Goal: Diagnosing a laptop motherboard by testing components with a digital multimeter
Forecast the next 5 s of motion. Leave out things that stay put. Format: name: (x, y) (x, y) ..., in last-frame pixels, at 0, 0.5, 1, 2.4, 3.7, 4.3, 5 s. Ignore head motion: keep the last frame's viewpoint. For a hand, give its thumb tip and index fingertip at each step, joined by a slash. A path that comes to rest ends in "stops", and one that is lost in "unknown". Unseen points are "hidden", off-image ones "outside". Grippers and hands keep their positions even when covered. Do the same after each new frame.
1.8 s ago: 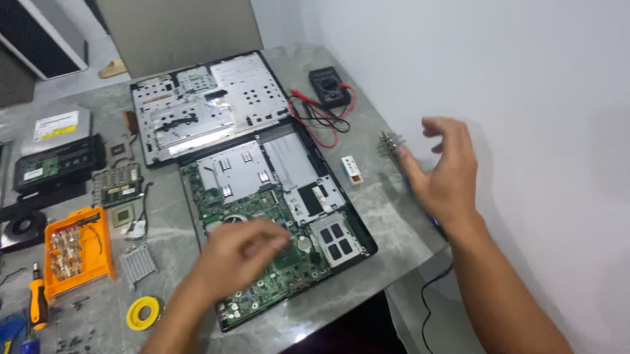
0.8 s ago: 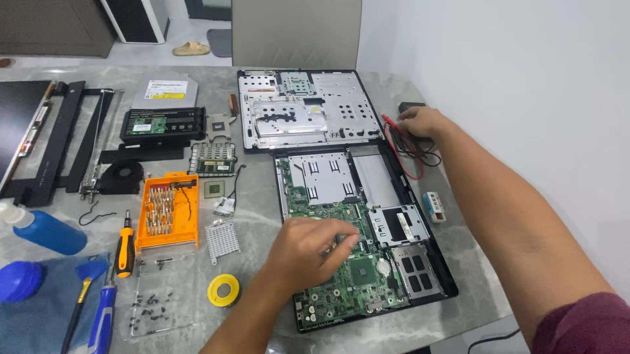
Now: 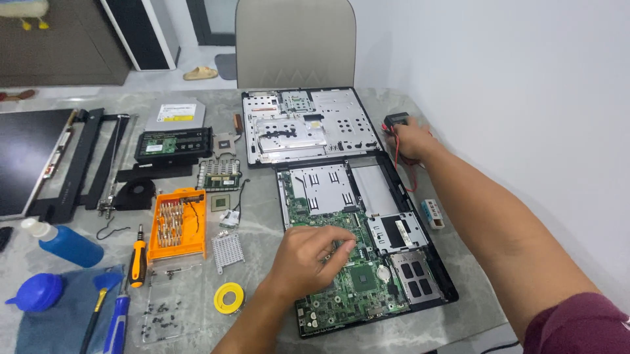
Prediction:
black digital multimeter: (400, 132) (405, 129) (403, 132) (386, 87) (237, 168) (254, 179) (273, 188)
red test probe with lead: (389, 130) (405, 112) (408, 121) (423, 70) (390, 171) (364, 184) (340, 204)
black test probe with lead: hidden hidden hidden (432, 79) (399, 177) (372, 188) (343, 213)
left hand: (352, 241)/(353, 242) (351, 241)/(353, 241) (353, 242)/(354, 241) (327, 222)/(314, 192) (260, 189)/(243, 167) (280, 194)/(254, 178) (300, 206)/(270, 179)
right hand: (390, 139)/(394, 138) (407, 122)/(415, 123) (415, 130)/(416, 119) (420, 90)/(370, 85) (382, 171)/(364, 186) (350, 179)/(343, 217) (312, 201)/(321, 207)

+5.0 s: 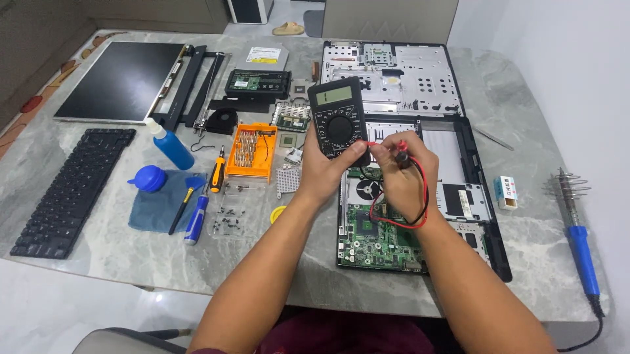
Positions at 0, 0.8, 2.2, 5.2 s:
black digital multimeter: (339, 124) (324, 121) (277, 101) (312, 246)
red test probe with lead: (402, 149) (383, 166) (485, 174) (589, 229)
black test probe with lead: (403, 160) (379, 174) (479, 187) (556, 263)
left hand: (361, 143)/(337, 114) (351, 137)/(322, 119) (318, 130)/(243, 89) (304, 299)/(300, 293)
right hand: (374, 142)/(381, 150) (360, 152)/(357, 145) (469, 166)/(442, 142) (585, 264)/(579, 286)

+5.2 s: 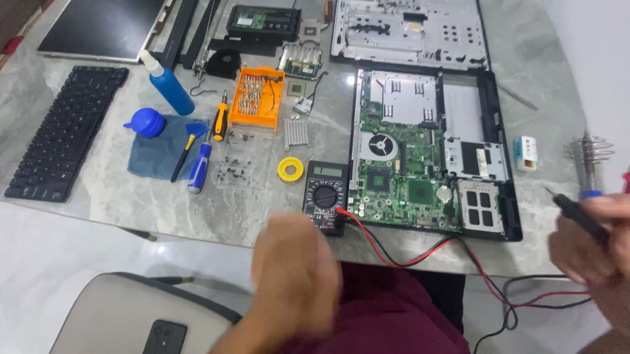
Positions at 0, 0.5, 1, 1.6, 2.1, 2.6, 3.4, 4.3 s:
red test probe with lead: (626, 183) (592, 198) (560, 210) (446, 240) outside (493, 92) (551, 234) (572, 109)
black test probe with lead: (581, 217) (559, 182) (588, 156) (414, 234) (336, 155) (355, 92) (343, 214) (338, 210)
small white and teal box: (526, 152) (526, 152) (526, 152) (526, 152) (526, 152) (526, 152) (526, 152) (564, 93)
right hand: (614, 219)/(602, 240) (579, 209)/(566, 182) (589, 189)/(597, 175) (428, 272)/(432, 261) (609, 191)/outside (470, 81)/(449, 83) (514, 220)/(531, 220) (554, 112)/(573, 99)

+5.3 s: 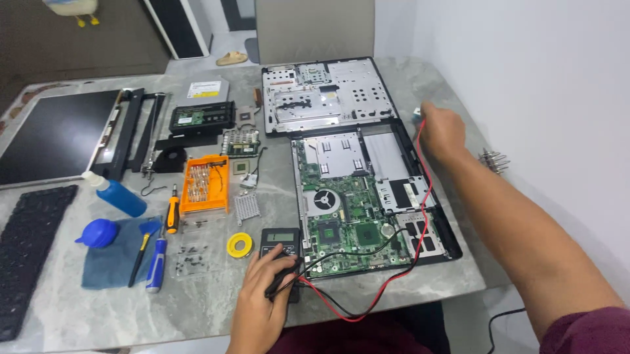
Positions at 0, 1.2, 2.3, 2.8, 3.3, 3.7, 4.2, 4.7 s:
red test probe with lead: (422, 125) (461, 256) (516, 255) (507, 198) (498, 146) (492, 107) (461, 110) (444, 134)
black test probe with lead: (285, 273) (289, 271) (285, 282) (275, 292) (274, 286) (280, 281) (284, 264) (289, 271)
laptop base with green motherboard: (370, 195) (370, 195) (389, 201) (435, 194) (437, 219) (418, 199) (384, 183) (373, 194)
left hand: (291, 276)/(296, 265) (298, 273)/(303, 257) (292, 282)/(295, 264) (284, 292)/(286, 272) (280, 290)/(279, 272) (287, 282)/(288, 262) (291, 266)/(293, 247) (296, 271)/(297, 255)
right hand: (427, 124)/(429, 119) (443, 239)/(458, 252) (496, 233)/(493, 233) (574, 181)/(541, 171) (538, 138)/(530, 143) (462, 110)/(462, 121) (436, 100)/(436, 107) (423, 130)/(422, 128)

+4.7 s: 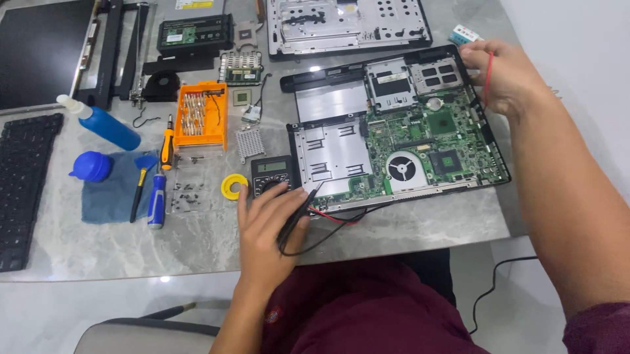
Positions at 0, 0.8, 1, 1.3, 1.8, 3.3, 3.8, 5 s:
red test probe with lead: (490, 59) (518, 24) (524, 16) (530, 20) (486, 53) (575, 114) outside (385, 180)
black test probe with lead: (297, 215) hidden hidden hidden hidden hidden hidden (317, 213)
laptop base with green motherboard: (394, 133) (419, 122) (423, 119) (421, 113) (398, 128) (388, 133) stops
left hand: (305, 215)/(307, 198) (384, 257)/(376, 235) (382, 242)/(376, 213) (384, 245)/(388, 236) (366, 256)/(394, 249) (384, 247)/(400, 243) (391, 247)/(394, 247) (328, 209)/(326, 207)
right hand: (464, 54)/(463, 51) (480, 33)/(486, 24) (483, 25)/(494, 14) (493, 30)/(504, 17) (462, 56)/(462, 51) (558, 87)/(536, 96) outside (378, 181)/(387, 173)

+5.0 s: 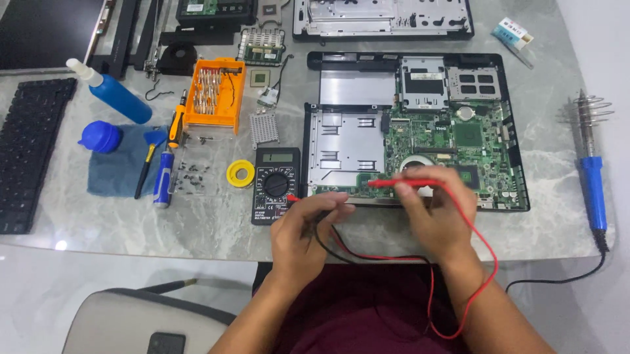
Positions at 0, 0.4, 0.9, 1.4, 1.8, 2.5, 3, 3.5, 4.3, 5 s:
red test probe with lead: (402, 183) (394, 186) (388, 186) (388, 187) (388, 188) (385, 192) (375, 201) (377, 197) stops
black test probe with lead: (325, 212) (334, 210) (332, 206) (334, 205) (339, 202) (341, 201) (335, 212) stops
left hand: (338, 209)/(336, 207) (343, 207)/(339, 207) (340, 205)/(336, 202) (340, 205)/(340, 202) (340, 204)/(341, 201) (340, 206)/(344, 201) (328, 214)/(339, 203) (325, 206)/(343, 200) (334, 209)/(345, 197) (333, 208)/(346, 197)
right hand: (395, 183)/(405, 175) (394, 181)/(397, 181) (383, 182)/(387, 182) (384, 183)/(390, 182) (381, 185)/(388, 183) (380, 191)/(382, 191) (368, 204)/(379, 200) (371, 202)/(375, 194) stops

